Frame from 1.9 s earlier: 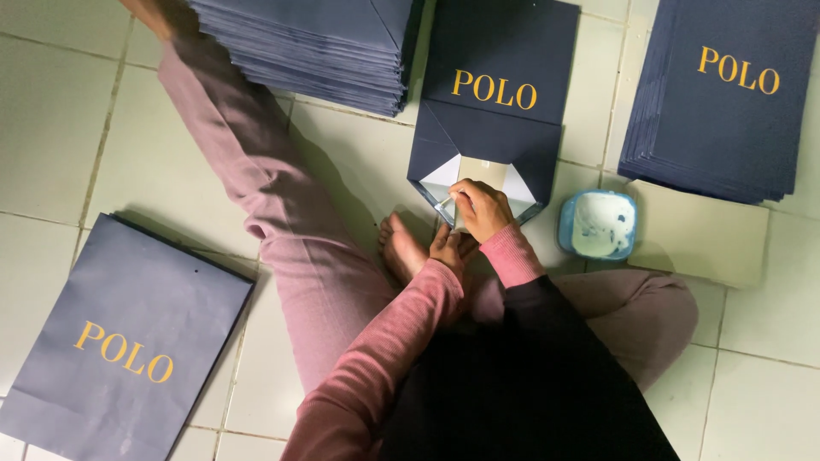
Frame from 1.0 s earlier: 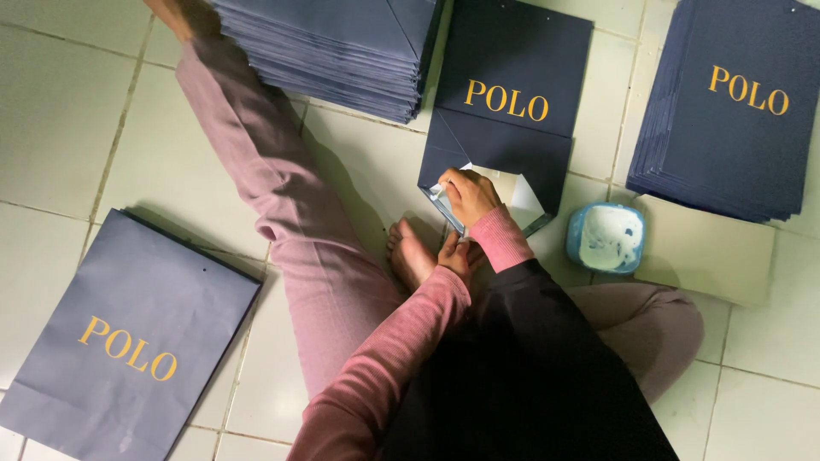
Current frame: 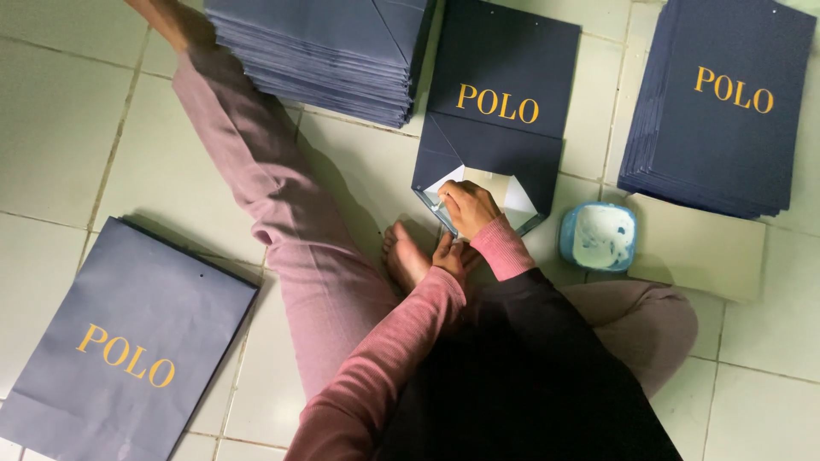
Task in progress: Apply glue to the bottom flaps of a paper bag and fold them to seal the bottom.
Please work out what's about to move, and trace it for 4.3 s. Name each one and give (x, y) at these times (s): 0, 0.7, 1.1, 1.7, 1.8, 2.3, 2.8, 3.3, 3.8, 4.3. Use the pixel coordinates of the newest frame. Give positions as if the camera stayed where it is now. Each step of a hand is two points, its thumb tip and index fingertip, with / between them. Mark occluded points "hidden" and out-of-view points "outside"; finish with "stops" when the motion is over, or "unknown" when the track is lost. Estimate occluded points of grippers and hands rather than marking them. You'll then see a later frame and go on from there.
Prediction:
navy POLO paper bag: (496, 119) (494, 121) (497, 121) (497, 118) (497, 117) (502, 114) (508, 104) (503, 97) (502, 99) (493, 122)
small glue applicator stick: (441, 205) (459, 226) (439, 203) (472, 232) (500, 224) (610, 249) (632, 255) stops
left hand: (461, 240)/(455, 225) (452, 239)/(446, 226) (462, 241)/(454, 227) (461, 239)/(454, 225) (459, 237)/(453, 224) (464, 228)/(464, 215) (478, 194)/(486, 171) (482, 183)/(482, 155) (473, 188)/(474, 158) (436, 227)/(419, 198)
right hand: (445, 196)/(441, 196) (464, 221)/(462, 221) (443, 196)/(440, 196) (481, 230)/(475, 228) (513, 224)/(507, 220) (629, 243)/(643, 221) (500, 216)/(505, 180) (487, 191)/(500, 159) (486, 189)/(501, 158) (470, 220)/(488, 182)

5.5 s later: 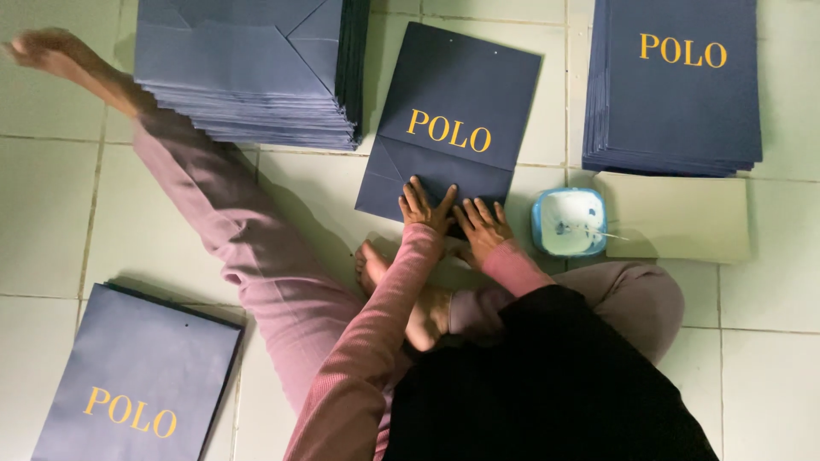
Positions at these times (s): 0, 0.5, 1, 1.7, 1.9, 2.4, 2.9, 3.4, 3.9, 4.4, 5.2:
navy POLO paper bag: (450, 132) (448, 131) (448, 131) (445, 131) (444, 131) (446, 133) (445, 132) (433, 128) (429, 128) (431, 126) (436, 130)
left hand: (452, 225)/(453, 187) (453, 222)/(456, 189) (453, 222)/(455, 189) (448, 223)/(449, 187) (447, 226)/(446, 187) (444, 229)/(442, 188) (435, 230)/(436, 186) (436, 228)/(431, 187) (429, 236)/(422, 195) (407, 237)/(401, 204) (433, 215)/(422, 187)
right hand: (457, 252)/(455, 210) (460, 266)/(463, 220) (471, 283)/(474, 235) (459, 240)/(449, 195) (457, 244)/(448, 197) (453, 243)/(448, 199) (457, 242)/(439, 197) (456, 238)/(438, 192) (445, 236)/(428, 184) (421, 236)/(419, 188) (453, 227)/(431, 198)

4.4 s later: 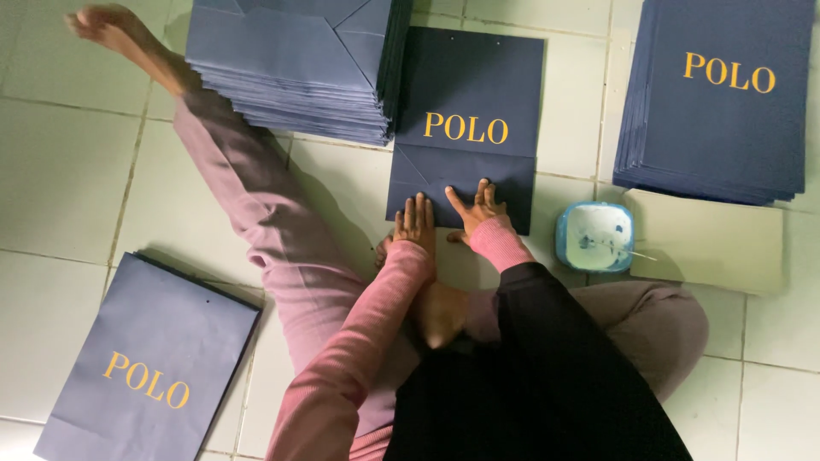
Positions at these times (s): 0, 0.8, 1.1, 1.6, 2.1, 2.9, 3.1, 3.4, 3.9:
left hand: (431, 237)/(428, 204) (457, 218)/(449, 190) (446, 229)/(441, 197) (432, 232)/(431, 205) (437, 235)/(431, 205) (430, 235)/(432, 203) (429, 231)/(431, 201) (434, 234)/(432, 200) (428, 227)/(431, 201)
right hand: (447, 237)/(450, 189) (478, 231)/(459, 200) (468, 237)/(453, 194) (439, 216)/(438, 182) (440, 209)/(439, 182) (447, 211)/(436, 184) stops

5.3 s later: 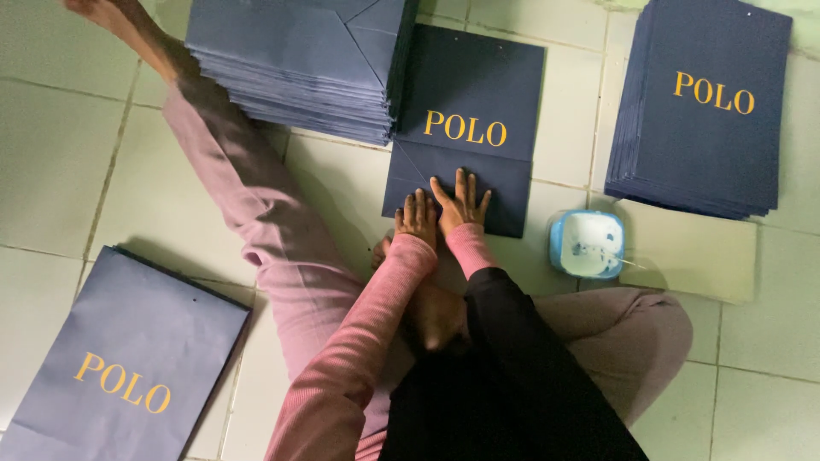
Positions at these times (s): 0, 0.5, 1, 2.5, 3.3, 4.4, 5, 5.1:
navy POLO paper bag: (465, 131) (465, 132) (473, 134) (487, 142) (485, 144) (481, 143) stops
left hand: (427, 231)/(430, 202) (446, 231)/(432, 191) (444, 218)/(434, 188) (475, 223)/(451, 186) (474, 226)/(453, 188) (456, 235)/(449, 190) stops
right hand: (446, 205)/(433, 180) (486, 225)/(474, 193) (492, 226)/(466, 197) (492, 247)/(474, 223) (495, 226)/(480, 203) (502, 250)/(488, 226) (496, 262)/(493, 245) (498, 262)/(491, 246)

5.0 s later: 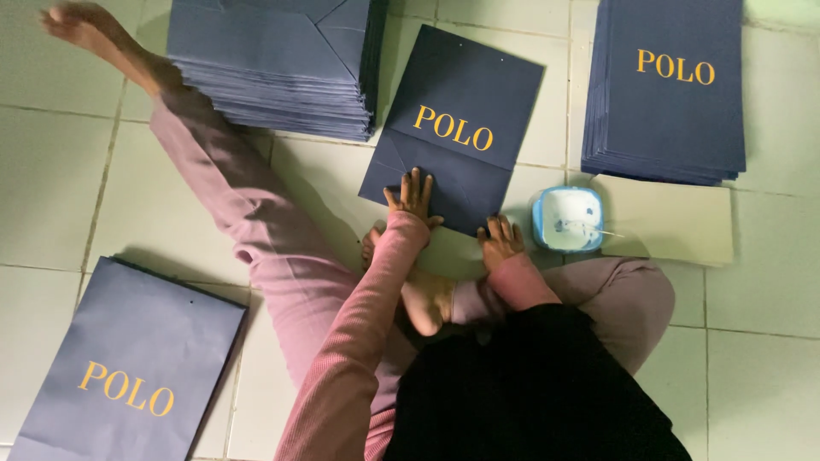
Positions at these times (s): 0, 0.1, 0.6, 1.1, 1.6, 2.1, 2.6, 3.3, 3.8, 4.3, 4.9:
navy POLO paper bag: (454, 129) (452, 129) (446, 132) (459, 129) outside outside outside stops
navy POLO paper bag: (675, 69) (675, 69) (675, 69) (675, 69) (675, 69) (675, 69) (675, 69) (687, 37) (684, 24) (487, 89) (448, 123)
left hand: (443, 222)/(430, 179) (441, 221)/(428, 179) (369, 195)/(351, 176) (392, 157)/(382, 134) outside (229, 31)/(190, 2) (364, 35)/outside (582, 129)/(568, 132) (635, 110)/(641, 115) (417, 181)/(402, 156) (398, 187)/(383, 191)
right hand: (484, 244)/(480, 229) (486, 245)/(478, 231) (477, 224)/(496, 195) (469, 221)/(493, 210) (412, 75)/(451, 42) (348, 53)/(348, 21) (525, 126)/(533, 91) (585, 150)/(608, 114) (655, 131)/(665, 101) (481, 184)/(468, 190) (448, 210)/(446, 223)

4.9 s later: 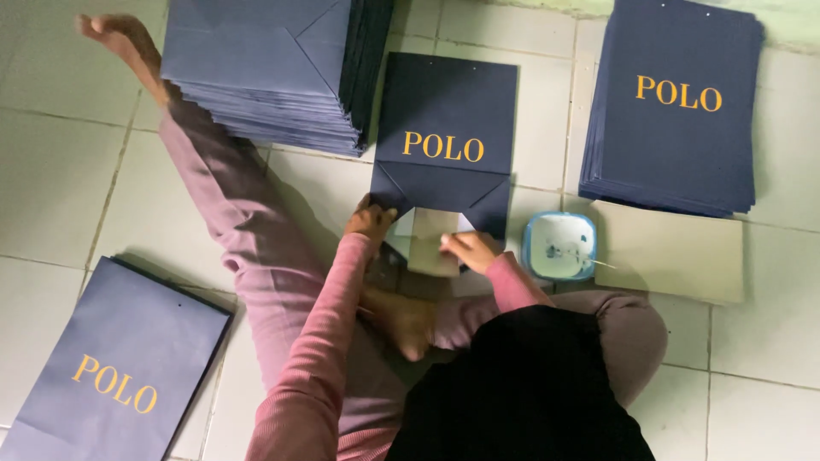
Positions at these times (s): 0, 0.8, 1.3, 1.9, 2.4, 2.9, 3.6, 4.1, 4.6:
navy POLO paper bag: (443, 152) (440, 169) (434, 167) (441, 175) (446, 175) (444, 173) (439, 175) (421, 175) (431, 170)
beige cardboard insert sheet: (669, 251) (669, 251) (669, 251) (669, 251) (672, 255) (683, 255) (678, 258) (508, 189) (426, 222)
left hand: (396, 210)/(382, 213) (361, 233)/(362, 204) (343, 208)/(342, 196) (354, 210)/(356, 200) (355, 212)/(356, 202) (355, 209)/(357, 200) (355, 210)/(357, 200) (352, 204)/(353, 199) (360, 206)/(360, 200)
right hand: (442, 238)/(441, 250) (464, 202)/(481, 154) (497, 200)/(498, 154) (640, 231)/(658, 209) (612, 260)/(661, 232) (638, 255)/(639, 267) (677, 265)/(679, 257) (553, 254)/(549, 257) (471, 233)/(462, 233)

